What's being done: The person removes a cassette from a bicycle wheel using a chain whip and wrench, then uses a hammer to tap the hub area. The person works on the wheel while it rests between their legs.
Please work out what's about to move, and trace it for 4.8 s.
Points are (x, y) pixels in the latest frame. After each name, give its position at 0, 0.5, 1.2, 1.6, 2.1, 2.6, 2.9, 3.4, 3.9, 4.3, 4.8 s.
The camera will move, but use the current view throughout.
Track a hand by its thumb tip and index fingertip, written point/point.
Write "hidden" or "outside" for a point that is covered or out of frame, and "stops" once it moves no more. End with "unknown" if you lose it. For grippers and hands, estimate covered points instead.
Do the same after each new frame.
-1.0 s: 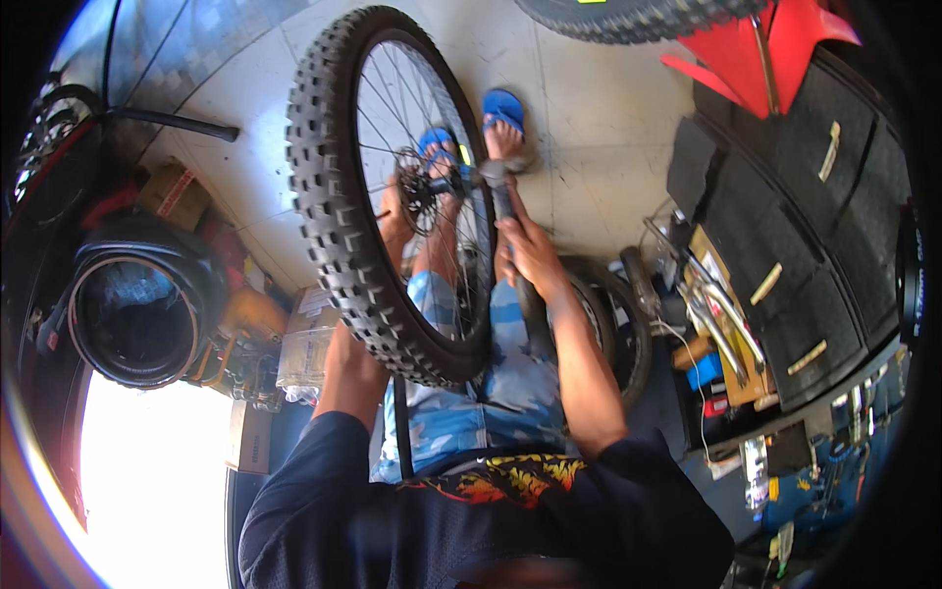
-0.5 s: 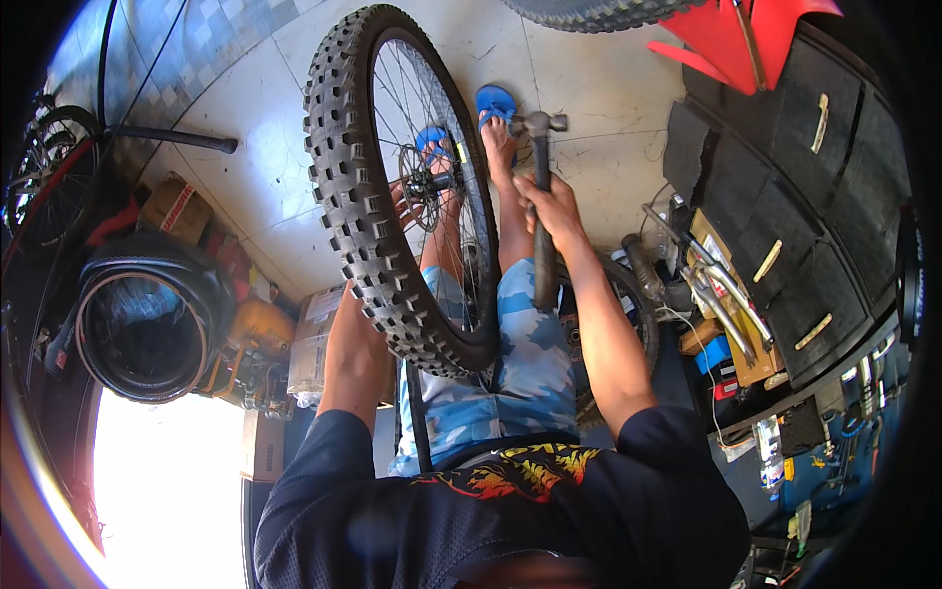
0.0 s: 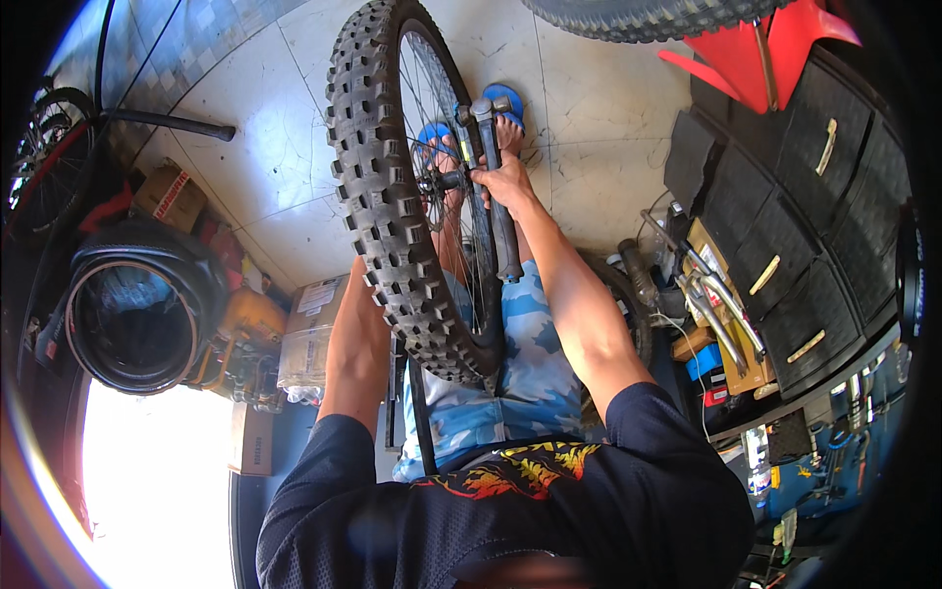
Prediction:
bicycle wheel with knobby tire: (412, 191) (414, 190) (449, 284) (449, 284) (449, 284) (449, 284) (449, 284) (449, 284) (598, 219) (456, 250) (502, 260)
ball-peen hammer: (493, 169) (491, 167) (630, 238) (656, 325) (631, 329) (612, 310) (581, 321) (568, 357) (564, 336) (562, 364) (536, 383)
small metal bearing ring: hidden hidden (311, 322) outside outside (725, 578) (861, 397) (881, 308) hidden hidden hidden
left hand: (399, 182)/(410, 179) (398, 192)/(407, 188) (331, 335)/(287, 312) (438, 577)/outside outside (715, 574)/(744, 574) (848, 403)/(863, 394) (869, 307)/(884, 310) (504, 251)/(535, 216) (398, 238)/(425, 218) (411, 228)/(443, 183)
right hand: (471, 173)/(481, 162) (472, 177)/(480, 166) (619, 258)/(627, 251) (642, 346)/(650, 335) (610, 348)/(616, 344) (587, 322)/(588, 322) (563, 337)/(566, 335) (546, 366)/(549, 365) (537, 347)/(545, 344) (533, 374)/(541, 370) (512, 393)/(525, 388)

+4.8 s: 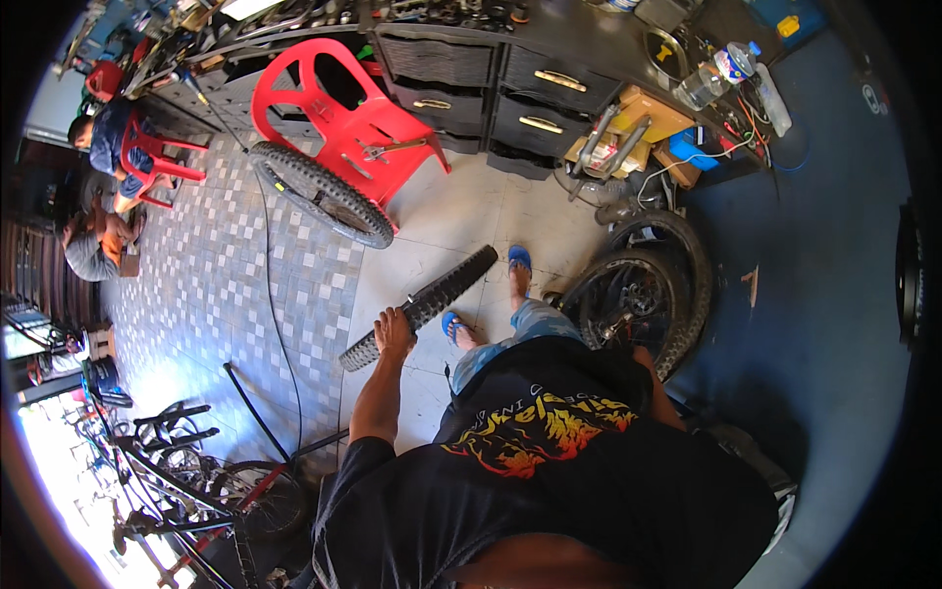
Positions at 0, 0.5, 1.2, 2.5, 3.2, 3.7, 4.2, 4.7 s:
bicycle wheel with knobby tire: (419, 306) (461, 244) (493, 239) (462, 287) (456, 293) (455, 296) (452, 299) (452, 304)
ball-peen hammer: (624, 333) (617, 280) (565, 263) (534, 284) (596, 284) (621, 249) (538, 275) (525, 283)
left hand: (410, 335)/(398, 314) (443, 259)/(420, 250) (501, 267)/(471, 273) (471, 276)/(478, 286) (468, 281)/(475, 291) (466, 283)/(473, 291) (464, 287)/(470, 293) (459, 292)/(465, 296)
right hand: (619, 357)/(628, 344) (616, 293)/(618, 296) (561, 261)/(560, 269) (528, 281)/(528, 286) (601, 268)/(595, 272) (618, 250)/(611, 258) (536, 275)/(538, 280) (527, 277)/(536, 264)

